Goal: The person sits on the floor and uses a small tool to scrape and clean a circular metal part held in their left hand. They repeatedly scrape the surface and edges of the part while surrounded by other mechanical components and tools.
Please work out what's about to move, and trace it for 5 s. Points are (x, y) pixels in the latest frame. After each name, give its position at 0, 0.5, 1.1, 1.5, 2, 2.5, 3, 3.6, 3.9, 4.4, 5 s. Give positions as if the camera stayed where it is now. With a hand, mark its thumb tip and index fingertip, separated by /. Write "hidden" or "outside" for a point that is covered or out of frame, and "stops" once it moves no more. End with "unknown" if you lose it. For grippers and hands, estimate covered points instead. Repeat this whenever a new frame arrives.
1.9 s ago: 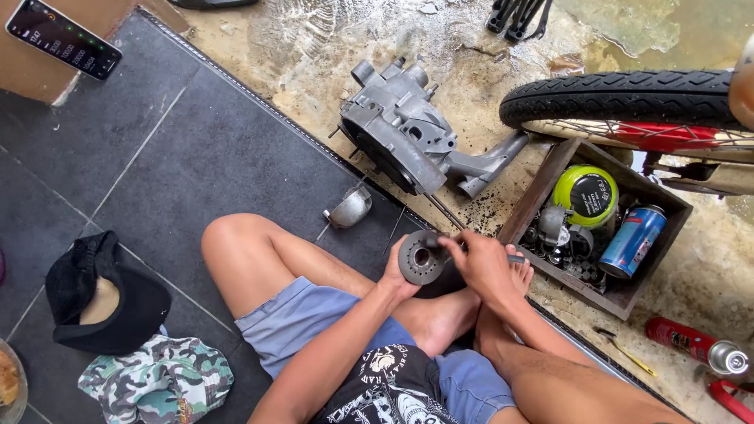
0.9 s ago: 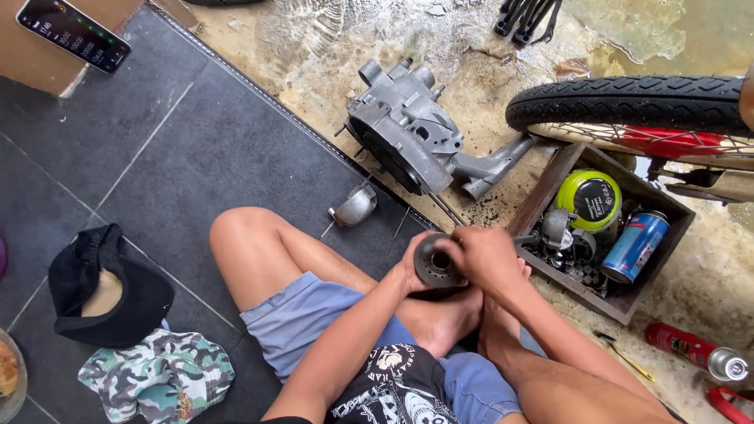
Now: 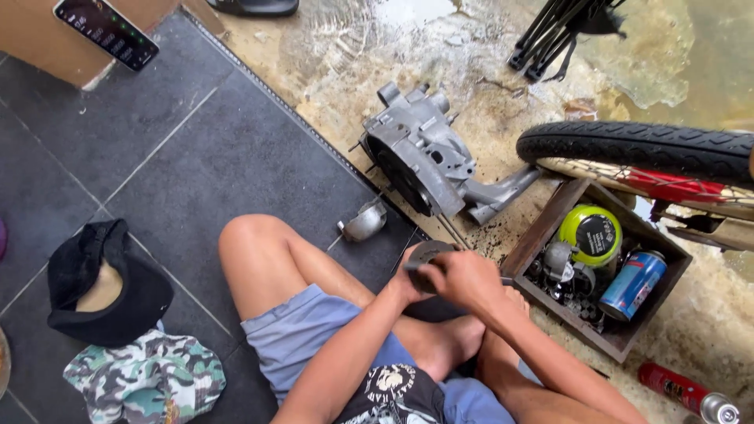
thin metal scraping tool: (462, 273) (472, 272) (478, 264) (469, 258) (470, 258) (474, 268) (473, 272) (482, 279) (476, 277) (463, 288) (470, 279)
left hand: (427, 227)/(441, 236) (436, 230)/(449, 238) (441, 234)/(460, 239) (438, 236)/(457, 240) (433, 238)/(453, 240) (437, 239)/(458, 240) (438, 240)/(458, 243) (443, 231)/(465, 233) (443, 241)/(458, 249) (447, 237)/(468, 244) (437, 236)/(456, 237)
right hand: (421, 269)/(438, 274) (434, 257)/(450, 269) (438, 256)/(451, 272) (437, 251)/(453, 267) (438, 253)/(454, 264) (437, 253)/(449, 268) (441, 259)/(452, 276) (443, 266)/(452, 275) (446, 270)/(452, 278) (429, 283)/(439, 291) (451, 273)/(464, 287)

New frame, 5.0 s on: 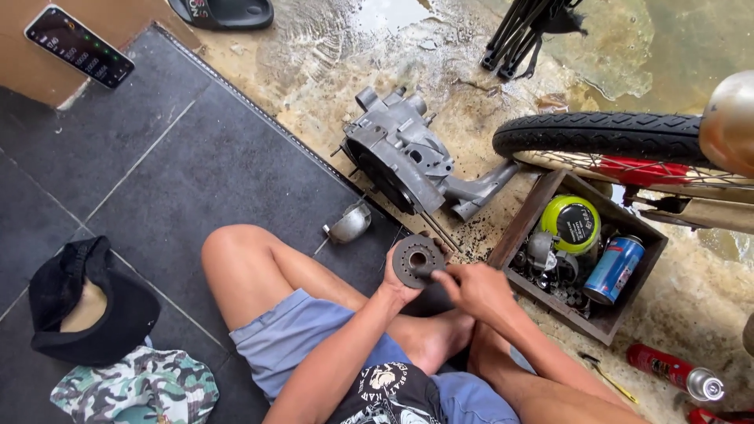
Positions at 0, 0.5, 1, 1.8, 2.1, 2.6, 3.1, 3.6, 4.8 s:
thin metal scraping tool: (454, 279) (454, 292) (453, 272) (450, 288) (453, 287) (470, 283) (472, 275) (473, 278) (457, 271)
left hand: (420, 240)/(438, 239) (409, 241)/(427, 236) (410, 239)/(428, 233) (413, 240)/(433, 234) (411, 239)/(428, 238) (410, 227)/(425, 234) (411, 234)/(425, 238) (425, 256)/(421, 249) (404, 236)/(415, 244)
right hand: (434, 274)/(449, 287) (423, 286)/(440, 301) (419, 263)/(438, 288) (420, 276)/(447, 304) (426, 278)/(450, 305) (440, 277)/(454, 286) (447, 269)/(462, 279) (453, 269)/(468, 289) (434, 258)/(443, 274)

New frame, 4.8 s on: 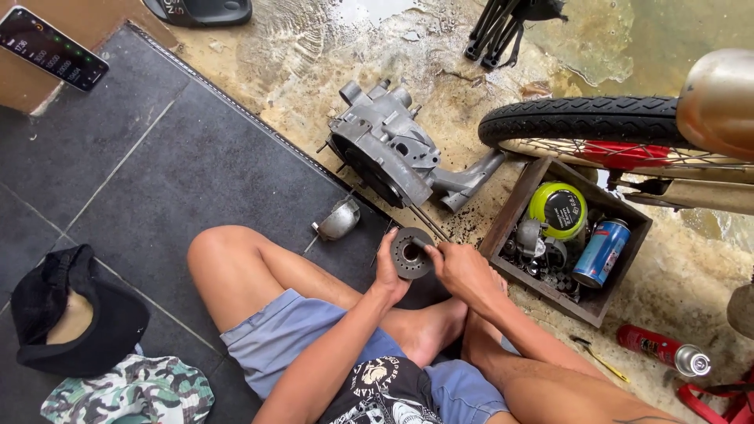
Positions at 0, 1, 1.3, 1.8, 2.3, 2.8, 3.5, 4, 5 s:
thin metal scraping tool: (450, 261) (449, 266) (447, 262) (448, 271) (458, 276) (446, 276) (445, 275) (446, 273) (455, 261)
left hand: (396, 229)/(407, 237) (404, 227)/(419, 238) (409, 229)/(416, 245) (416, 236)/(421, 251) (419, 234)/(421, 246) (409, 231)/(416, 238) (407, 231)/(415, 239) stops
right hand: (427, 250)/(436, 265) (419, 260)/(429, 269) (420, 252)/(432, 264) (418, 264)/(429, 272) (426, 274)/(445, 285) (417, 265)/(430, 284) (424, 265)/(435, 285) (423, 261)/(433, 280) (427, 247)/(441, 262)

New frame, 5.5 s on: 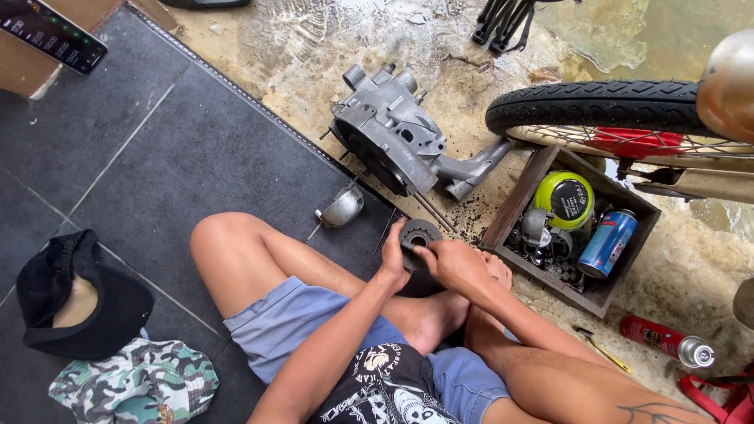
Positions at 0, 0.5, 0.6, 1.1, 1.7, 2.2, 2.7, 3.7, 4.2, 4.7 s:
thin metal scraping tool: (448, 260) (449, 264) (453, 261) (450, 265) (456, 271) (451, 261) (470, 267) (464, 267) (468, 255) (464, 264)
right hand: (418, 249)/(428, 262) (417, 256)/(431, 269) (419, 248)/(433, 263) (416, 256)/(429, 269) (422, 263)/(438, 274) (419, 253)/(433, 261) (437, 259)/(454, 269) (431, 258)/(447, 270) (439, 246)/(454, 258) (430, 259)/(440, 265)

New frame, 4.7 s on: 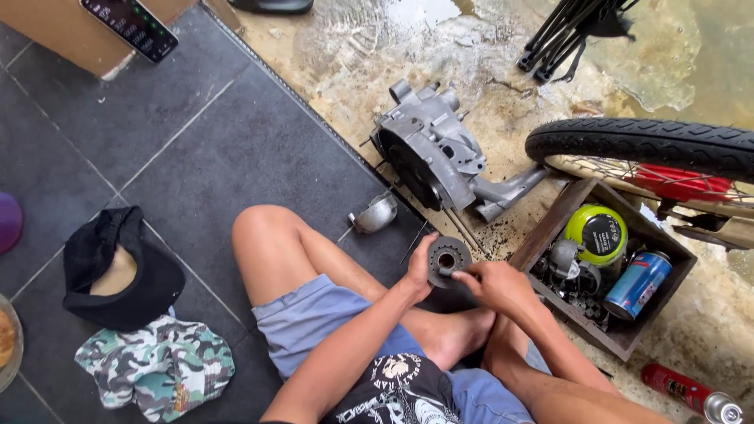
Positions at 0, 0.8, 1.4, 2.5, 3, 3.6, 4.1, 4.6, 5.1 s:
thin metal scraping tool: (488, 284) (489, 288) (483, 282) (491, 269) (493, 272) (485, 280) (504, 253) (492, 246) (457, 253)
left hand: (437, 234)/(444, 245) (435, 233)/(441, 245) (438, 232)/(443, 243) (454, 242)/(452, 245) (452, 242)/(452, 249) (451, 242)/(451, 250) (446, 238)/(452, 248) (433, 236)/(449, 245) (437, 240)/(444, 250)
right hand: (454, 274)/(462, 281) (453, 278)/(466, 289) (450, 275)/(461, 284) (468, 262)/(475, 271) (467, 266)/(479, 279) (456, 270)/(468, 279) (490, 249)/(497, 253) (459, 243)/(465, 247) (441, 265)/(448, 261)

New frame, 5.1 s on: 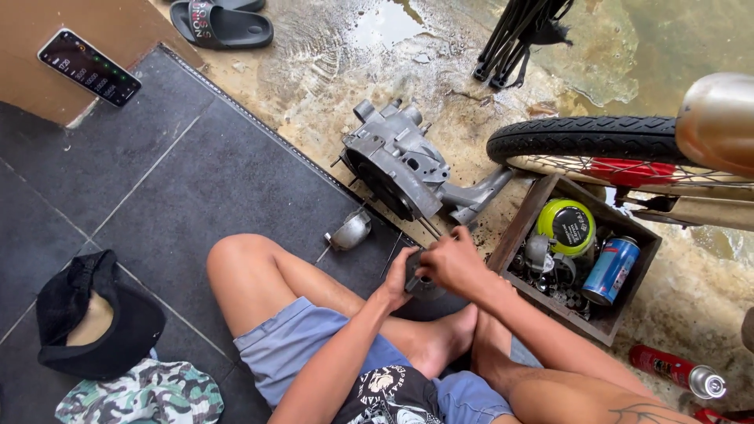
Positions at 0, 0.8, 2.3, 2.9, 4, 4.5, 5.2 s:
thin metal scraping tool: (434, 259) (462, 246) (458, 265) (462, 274) stops
left hand: (416, 249)/(423, 258) (417, 248)/(426, 256) (428, 260)/(430, 259) (432, 261)/(435, 262) (433, 268)/(435, 264) (434, 263)/(437, 261) (438, 261)/(440, 259)
right hand: (420, 273)/(426, 268) (431, 254)/(441, 255) (436, 257)/(433, 246) (428, 262)/(425, 251) (433, 263)/(431, 255) (432, 263)/(431, 256) (428, 265)/(426, 259)

